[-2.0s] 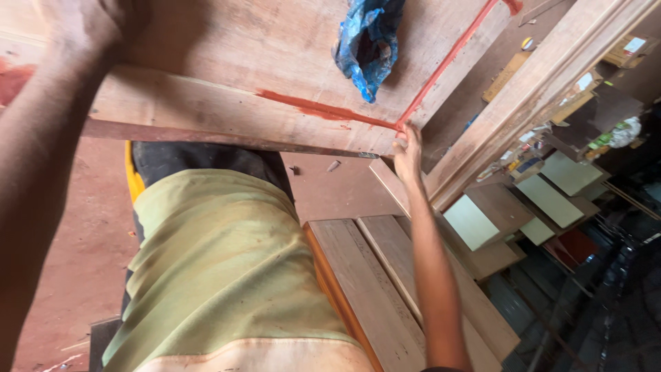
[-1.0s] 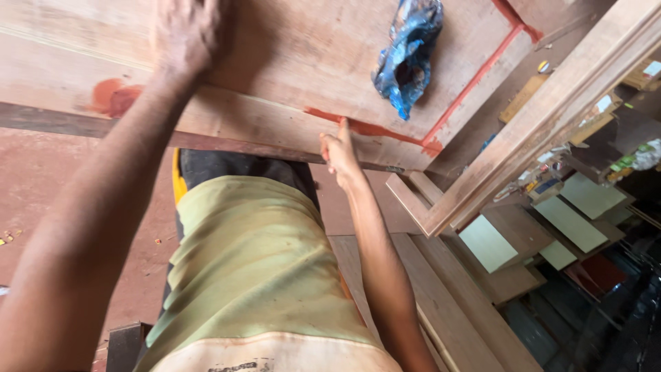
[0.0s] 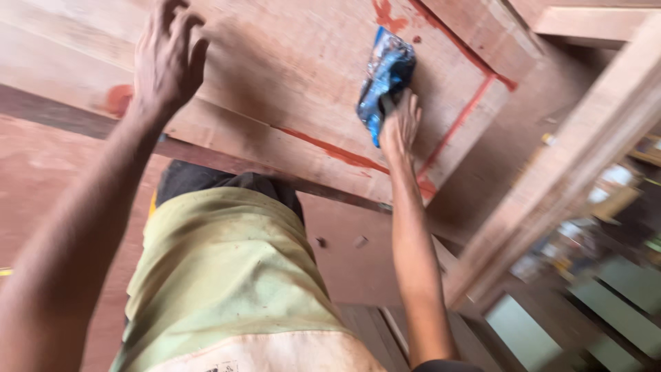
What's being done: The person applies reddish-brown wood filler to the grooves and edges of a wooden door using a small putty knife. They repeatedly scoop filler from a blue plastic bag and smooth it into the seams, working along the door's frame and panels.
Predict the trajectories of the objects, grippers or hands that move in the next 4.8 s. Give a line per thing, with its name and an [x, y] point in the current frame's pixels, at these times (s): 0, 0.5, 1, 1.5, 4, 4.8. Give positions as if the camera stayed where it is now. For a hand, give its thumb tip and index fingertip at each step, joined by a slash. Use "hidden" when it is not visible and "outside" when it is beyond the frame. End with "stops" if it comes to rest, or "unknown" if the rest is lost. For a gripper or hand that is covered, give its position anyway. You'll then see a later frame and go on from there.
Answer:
left hand: [200, 46]/[195, 30] [75, 140]/[67, 135] outside outside unknown
right hand: [385, 109]/[382, 94] [380, 111]/[380, 106] [341, 147]/[343, 132] [280, 153]/[303, 129] [203, 117]/[239, 111] [280, 129]/[279, 130]

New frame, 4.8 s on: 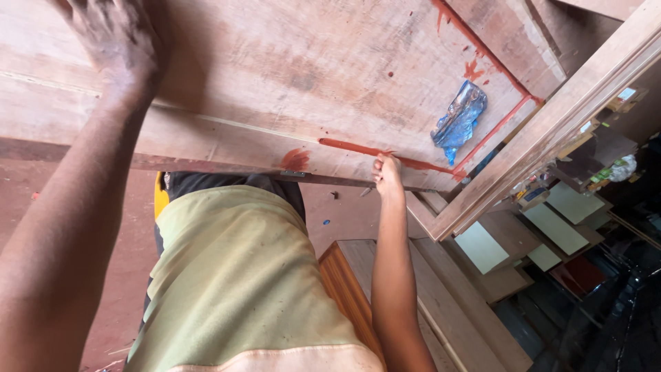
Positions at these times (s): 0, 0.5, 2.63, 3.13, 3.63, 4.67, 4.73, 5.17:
blue plastic bag of wood filler: [460, 121] [460, 121] [460, 121] [460, 121] [460, 121] [431, 102] [402, 93] [319, 70]
right hand: [378, 154]/[379, 155] [279, 157]/[296, 134] [333, 172]/[349, 146] [318, 157]/[318, 149] [426, 151]/[430, 145] [380, 87]/[380, 88] [348, 88]/[349, 87] [286, 67]/[299, 55]

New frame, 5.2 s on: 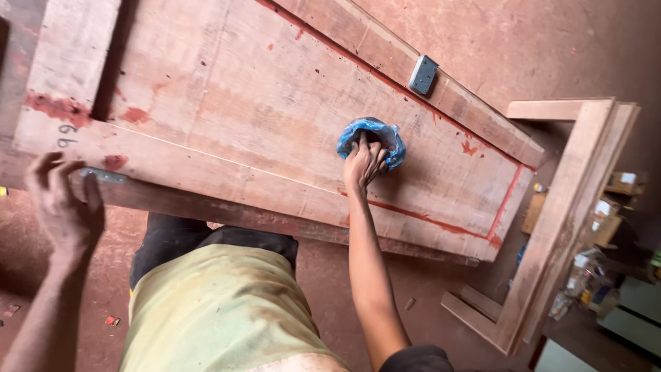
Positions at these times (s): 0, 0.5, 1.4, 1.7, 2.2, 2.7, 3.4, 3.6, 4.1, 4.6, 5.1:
left hand: [86, 175]/[77, 173] [52, 196]/[43, 193] [56, 113]/[53, 105] [34, 73]/[24, 58] [36, 69]/[18, 45] unknown
right hand: [353, 143]/[360, 135] [368, 134]/[373, 134] [347, 211]/[349, 193] [342, 212]/[344, 192] [312, 201]/[330, 195] [343, 199]/[353, 195] [300, 187]/[302, 177] [300, 191]/[315, 186] [229, 186]/[240, 157] [325, 203]/[304, 182] [372, 177]/[371, 167]

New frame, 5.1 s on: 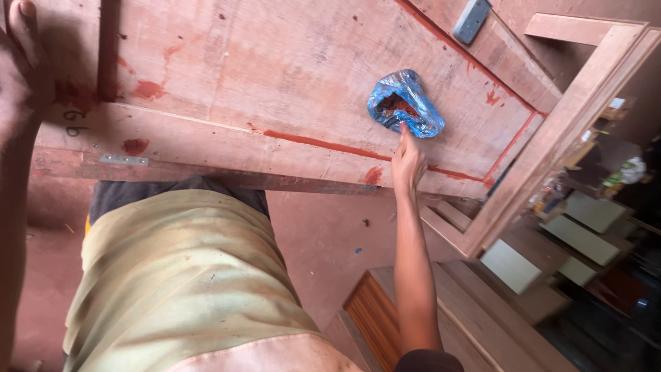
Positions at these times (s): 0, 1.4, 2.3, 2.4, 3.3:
left hand: [32, 34]/[20, 19] [55, 223]/[16, 230] outside outside [52, 202]/[23, 200]
right hand: [402, 141]/[401, 129] [196, 146]/[195, 109] [171, 130]/[149, 106] [190, 131]/[170, 111] [387, 105]/[392, 98]

